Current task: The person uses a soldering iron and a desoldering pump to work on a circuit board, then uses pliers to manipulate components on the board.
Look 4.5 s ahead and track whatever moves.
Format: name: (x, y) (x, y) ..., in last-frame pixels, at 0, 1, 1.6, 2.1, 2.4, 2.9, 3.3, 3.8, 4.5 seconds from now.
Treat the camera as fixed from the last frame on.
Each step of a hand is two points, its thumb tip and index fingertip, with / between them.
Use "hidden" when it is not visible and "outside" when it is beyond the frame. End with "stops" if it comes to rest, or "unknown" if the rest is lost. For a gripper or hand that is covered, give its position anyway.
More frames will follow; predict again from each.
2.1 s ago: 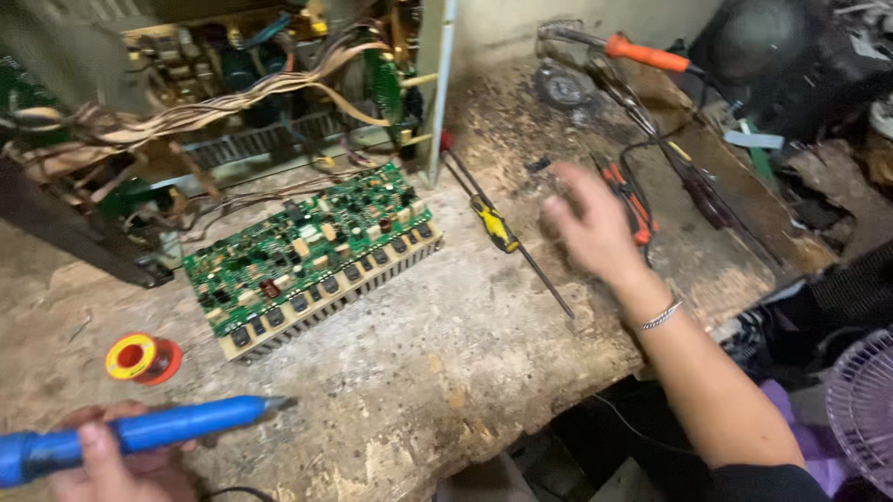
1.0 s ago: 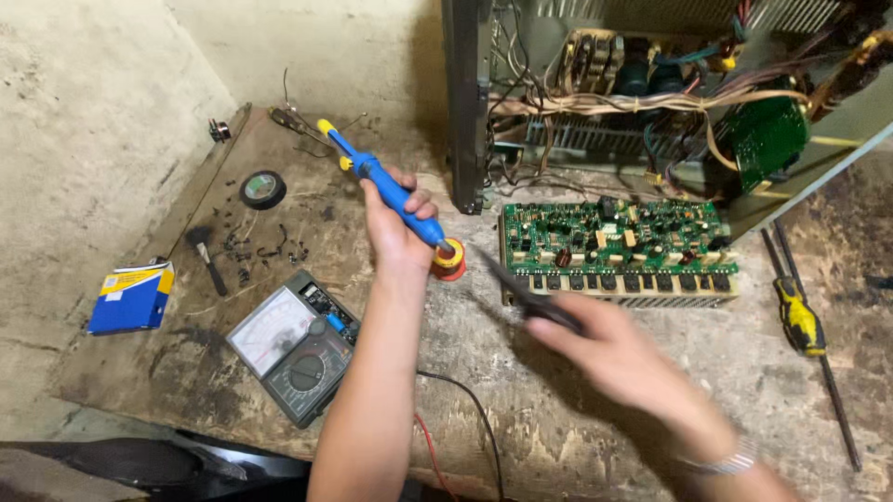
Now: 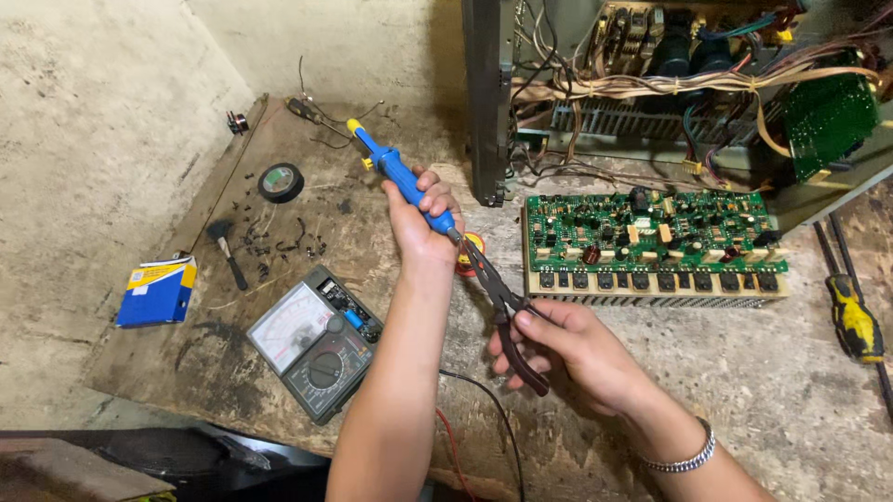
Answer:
blue and yellow desoldering pump: (402, 177) (395, 179) (395, 175) (387, 182) (381, 192) (380, 206) (388, 192) (386, 178) (358, 174)
left hand: (386, 178)/(415, 171) (381, 181)/(412, 174) (381, 179)/(418, 171) (378, 188)/(411, 179) (373, 197)/(404, 187) (369, 210)/(401, 200) (377, 195)/(407, 187) (377, 185)/(412, 180) (347, 180)/(388, 182)
right hand: (516, 318)/(502, 333) (515, 315)/(503, 331) (525, 309)/(515, 341) (518, 315)/(504, 344) (515, 313)/(502, 338) (506, 314)/(496, 335) (520, 308)/(510, 343) (524, 309)/(520, 341) (510, 323)/(514, 347)

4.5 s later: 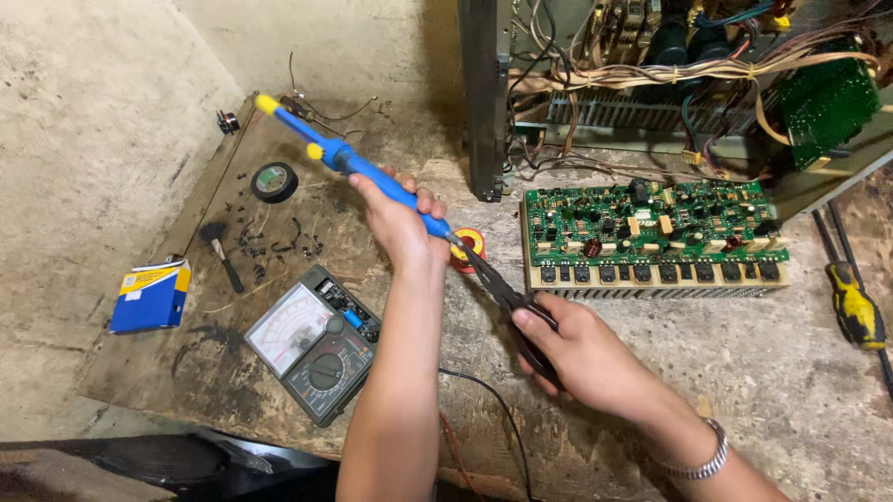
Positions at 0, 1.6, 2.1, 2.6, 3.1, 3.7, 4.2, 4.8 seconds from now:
blue and yellow desoldering pump: (360, 170) (429, 404) (421, 364) (404, 289) (432, 156) (406, 184) (420, 184) (422, 183)
dark-handled long-nose pliers: (512, 303) outside outside stops
orange soldering iron: hidden outside hidden hidden hidden (656, 365) (651, 359) (669, 343)
left hand: (348, 176)/(390, 178) (440, 403)/(480, 415) outside/(666, 498) (455, 307)/(433, 285) (406, 165)/(436, 125) (390, 207)/(417, 154) (411, 208)/(433, 157) (412, 209)/(434, 158)
right hand: (519, 318)/(523, 342) outside outside/(636, 467) unknown

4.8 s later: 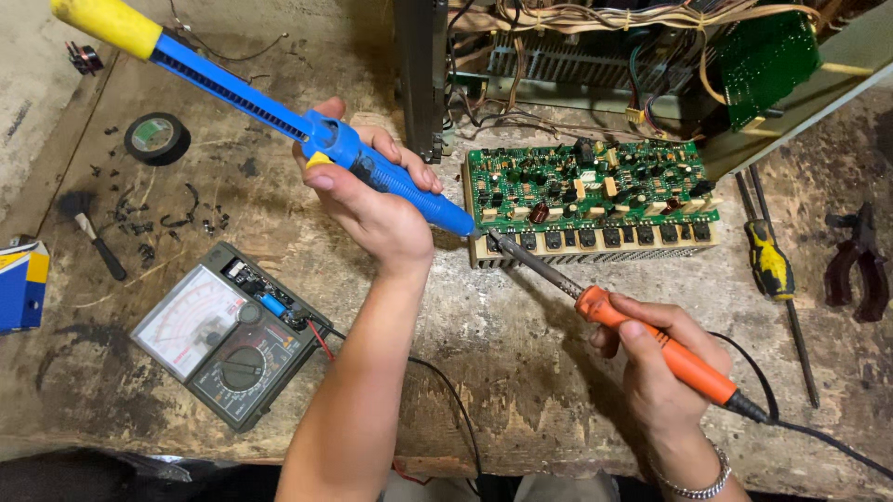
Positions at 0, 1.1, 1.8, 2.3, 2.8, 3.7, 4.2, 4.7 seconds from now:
blue and yellow desoldering pump: (324, 139) (394, 231) (497, 371) (453, 335) (430, 250) (440, 246) (384, 227) (315, 185)
orange soldering iron: (608, 314) (676, 320) (635, 354) (665, 320) (612, 335) (606, 323) (606, 323) (601, 318)
red and yellow solder spool: hidden (445, 256) (544, 425) (511, 384) (482, 294) (491, 286) (442, 260) (394, 259)
left hand: (310, 175)/(340, 107) (459, 258)/(427, 238) (501, 411)/(549, 375) (506, 375)/(492, 348) (477, 261)/(464, 270) (487, 250)/(474, 262) (431, 227)/(414, 235) (379, 191)/(328, 191)
right hand: (626, 321)/(623, 302) (664, 378)/(664, 325) (606, 378)/(615, 369) (630, 354)/(639, 334) (608, 356)/(608, 327) (611, 340)/(606, 309) (611, 338)/(607, 311) (609, 331)/(604, 305)

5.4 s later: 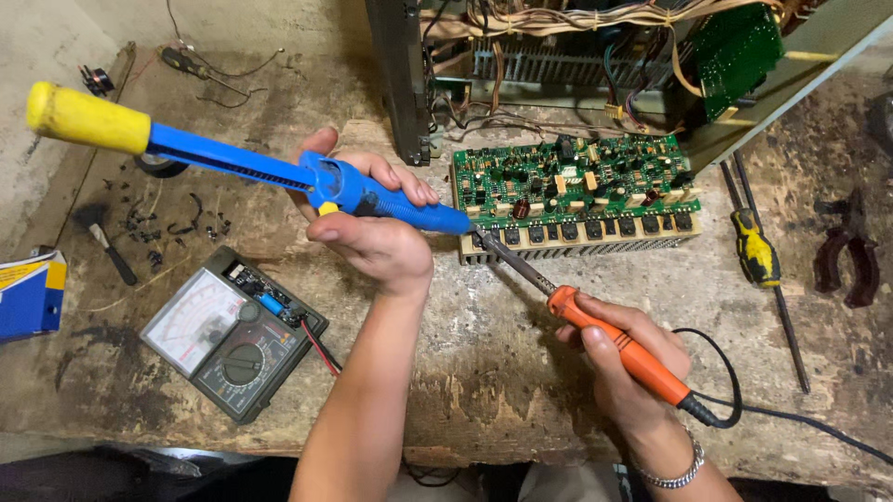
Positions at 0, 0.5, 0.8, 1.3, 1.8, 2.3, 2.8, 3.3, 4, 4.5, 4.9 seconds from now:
blue and yellow desoldering pump: (307, 179) (312, 186) (323, 189) (275, 201) (560, 446) (570, 454) (248, 149) (291, 175) stops
orange soldering iron: (576, 312) (579, 311) (579, 310) (611, 311) (723, 290) (567, 379) (621, 279) (600, 285) (604, 285) (595, 298) (590, 303)
left hand: (314, 233)/(340, 144) (341, 239)/(351, 158) (349, 232)/(356, 161) (277, 246)/(305, 161) (524, 492)/(527, 432) (575, 454)/(561, 399) (226, 185)/(274, 120) (276, 209)/(307, 144) stops
right hand: (588, 329)/(585, 305) (592, 326)/(584, 303) (597, 325)/(589, 303) (630, 330)/(619, 303) (799, 357)/(743, 286) (630, 450)/(572, 390) (636, 291)/(633, 270) (621, 291)/(614, 273) (620, 287)/(619, 277) (608, 306)/(608, 294) (599, 318)/(596, 308)

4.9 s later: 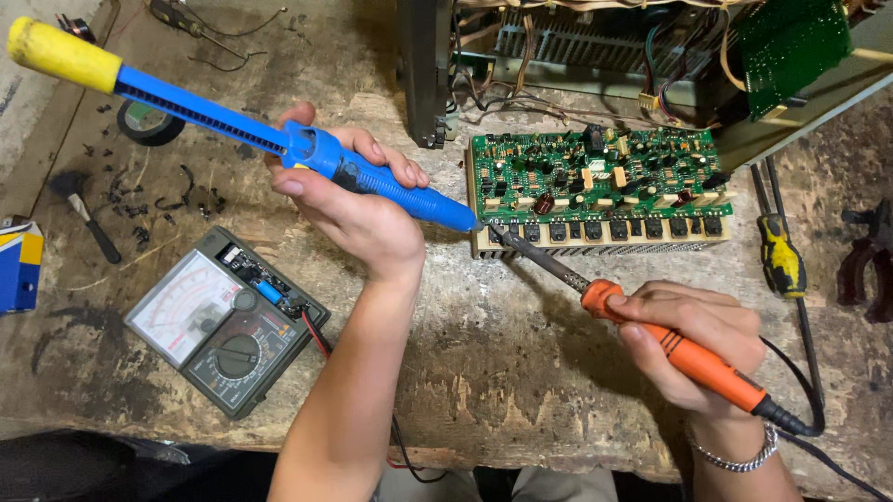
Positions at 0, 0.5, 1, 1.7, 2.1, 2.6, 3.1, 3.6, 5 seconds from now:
blue and yellow desoldering pump: (296, 145) (291, 150) (293, 148) (297, 148) (302, 157) (316, 163) (333, 167) (268, 163) (287, 159)
orange soldering iron: (617, 307) (632, 302) (620, 303) (615, 308) (620, 305) (585, 341) (590, 334) (627, 323) (611, 329)
left hand: (280, 182)/(313, 111) (275, 192)/(307, 116) (278, 189)/(310, 113) (281, 188)/(311, 112) (284, 204)/(313, 117) (309, 216)/(327, 124) (364, 220)/(352, 135) (249, 208)/(288, 114) (266, 199)/(306, 121)
right hand: (626, 323)/(622, 312) (649, 320)/(642, 300) (630, 318)/(629, 304) (628, 325)/(619, 310) (631, 324)/(625, 304) (585, 360)/(586, 343) (596, 362)/(599, 338) (648, 346)/(635, 322) (632, 347)/(621, 323)

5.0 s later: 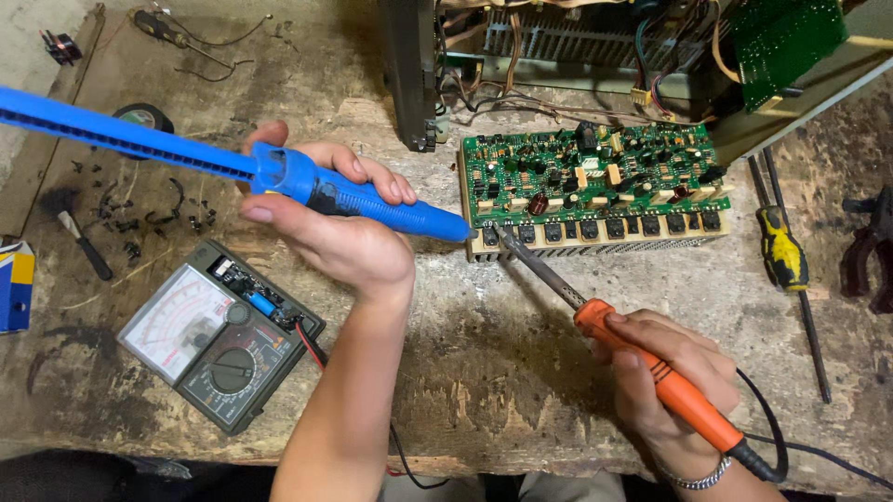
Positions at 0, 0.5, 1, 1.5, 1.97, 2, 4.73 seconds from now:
blue and yellow desoldering pump: (268, 169) (269, 168) (272, 170) (271, 168) (271, 166) (273, 166) (322, 138)
left hand: (246, 211)/(288, 130) (251, 208)/(293, 131) (252, 212)/(294, 131) (251, 210)/(291, 132) (251, 208)/(293, 128) (251, 208)/(293, 129) (469, 181)/(464, 159)
right hand: (628, 348)/(617, 323) (622, 344)/(613, 330) (620, 348)/(615, 336) (620, 347)/(614, 334) (619, 346)/(612, 334) (621, 348)/(614, 335) outside

